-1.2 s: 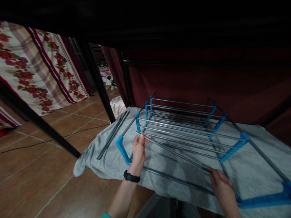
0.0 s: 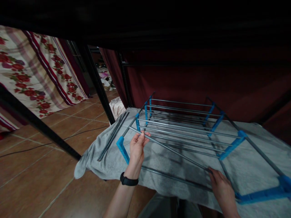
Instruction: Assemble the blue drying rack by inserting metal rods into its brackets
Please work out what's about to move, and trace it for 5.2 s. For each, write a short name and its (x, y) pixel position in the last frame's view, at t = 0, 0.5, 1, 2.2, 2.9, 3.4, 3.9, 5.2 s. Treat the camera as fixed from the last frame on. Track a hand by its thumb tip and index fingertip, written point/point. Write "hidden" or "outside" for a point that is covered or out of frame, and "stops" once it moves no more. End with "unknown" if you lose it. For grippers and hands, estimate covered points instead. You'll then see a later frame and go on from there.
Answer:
long silver metal rod: (169, 149) (168, 147) (162, 144) (158, 141) (161, 143) (160, 139) (160, 137) (164, 143)
left hand: (145, 133)/(144, 133) (151, 136)/(150, 134) (155, 139)/(153, 137) (168, 145)/(164, 142) (180, 154)/(174, 149) (183, 152)/(176, 148) (185, 153)/(179, 150) (186, 156)/(180, 153)
right hand: (210, 175)/(208, 169) (208, 175)/(206, 168) (206, 173)/(204, 167) (215, 179)/(214, 174) (222, 182)/(221, 184) (218, 181)/(218, 182) (216, 178)/(215, 177) (215, 177)/(217, 178)

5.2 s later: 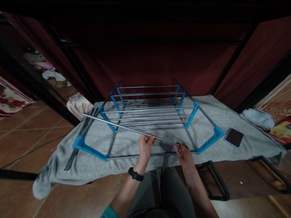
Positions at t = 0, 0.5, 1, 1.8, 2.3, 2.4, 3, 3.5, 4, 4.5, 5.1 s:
long silver metal rod: (135, 131) (131, 130) (127, 131) (131, 136) (143, 138) (144, 139) (144, 141) (143, 141) (143, 141) (145, 139) (141, 136)
left hand: (155, 136)/(151, 135) (157, 139)/(152, 137) (158, 141)/(154, 139) (157, 143)/(154, 141) (138, 136)/(137, 135) (134, 135)/(134, 135) (101, 130)/(104, 129) (100, 132)/(99, 134) (101, 133)/(101, 132) (111, 133)/(110, 131) (127, 134)/(123, 131)
right hand: (180, 144)/(183, 144) (178, 148)/(180, 146) (174, 146)/(177, 146) (170, 145)/(168, 147) (177, 147)/(177, 148) (178, 147)/(177, 148) (183, 149)/(183, 150) (181, 148)/(182, 148) (180, 147)/(180, 146) (181, 146)/(182, 146) (182, 143)/(183, 143)

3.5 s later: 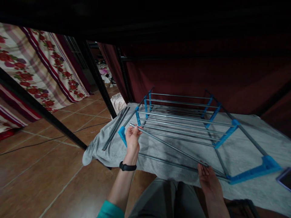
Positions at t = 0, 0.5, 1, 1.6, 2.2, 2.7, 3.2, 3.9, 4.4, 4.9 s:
long silver metal rod: (169, 145) (168, 145) (170, 144) (167, 139) (174, 145) (173, 146) (166, 139) (157, 126) (156, 113) (184, 115)
left hand: (138, 126)/(136, 127) (138, 127)/(137, 126) (146, 129)/(144, 128) (158, 133)/(154, 131) (158, 140)/(156, 139) (157, 143)/(158, 141) (161, 134)/(159, 133) (172, 138)/(170, 135) (175, 149)/(174, 145) (169, 153)/(170, 148)
right hand: (208, 166)/(209, 166) (207, 165)/(207, 164) (208, 164)/(210, 165) (210, 161)/(211, 161) (217, 162)/(219, 163) (211, 157)/(214, 158) (215, 162)/(221, 163) (199, 170)/(198, 166) (179, 168)/(178, 165) (190, 162)/(189, 157)

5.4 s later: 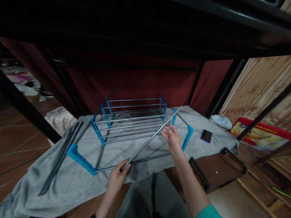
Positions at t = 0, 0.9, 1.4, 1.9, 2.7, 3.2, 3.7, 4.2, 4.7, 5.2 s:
long silver metal rod: (152, 137) (123, 155) (126, 149) (130, 143) (131, 142) (132, 140) (129, 137) stops
left hand: (131, 165)/(131, 163) (70, 159)/(67, 154) (72, 148)/(57, 143) (89, 136)/(86, 137) (102, 135)/(100, 134) (107, 134)/(106, 134) (110, 133)/(109, 133) (121, 134)/(118, 133) (124, 135)/(121, 134) (130, 136)/(127, 135)
right hand: (167, 129)/(170, 125) (172, 147)/(174, 147) (171, 150)/(172, 148) (171, 148)/(172, 145) (169, 147)/(171, 145) (167, 145)/(169, 143) unknown

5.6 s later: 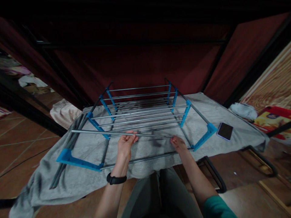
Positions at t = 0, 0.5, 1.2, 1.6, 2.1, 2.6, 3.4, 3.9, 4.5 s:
long silver metal rod: (127, 134) (122, 133) (116, 131) (111, 128) (114, 100) (154, 121) (151, 138) (148, 140) (147, 141)
left hand: (136, 135)/(132, 133) (134, 134)/(130, 132) (136, 136)/(133, 134) (141, 139)/(139, 137) (139, 141)/(140, 136) (137, 144)/(138, 141) (131, 151)/(128, 147) (129, 151)/(127, 148) (126, 150)/(125, 147)
right hand: (174, 137)/(176, 137) (174, 137)/(177, 138) (170, 144)/(170, 145) (163, 148)/(162, 151) (159, 151)/(158, 150) (169, 134)/(169, 132) (184, 123)/(184, 122) (186, 123)/(184, 123) (184, 126)/(184, 130)

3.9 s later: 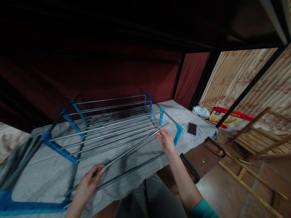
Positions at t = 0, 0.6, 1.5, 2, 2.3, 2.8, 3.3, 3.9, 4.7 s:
long silver metal rod: (127, 152) (127, 153) (131, 150) (130, 150) (130, 150) (135, 144) (146, 138) (147, 138) (150, 135)
left hand: (106, 170)/(104, 168) (103, 170)/(102, 168) (88, 174)/(86, 174) (84, 178)/(83, 177) (85, 179)/(85, 178) (94, 177)/(92, 176) (107, 173)/(105, 172) (106, 170)/(106, 174) (108, 167)/(108, 169)
right hand: (160, 128)/(159, 128) (160, 130)/(161, 134) (161, 130)/(163, 135) (160, 130)/(163, 134) (156, 130)/(158, 132) (151, 131)/(153, 130) stops

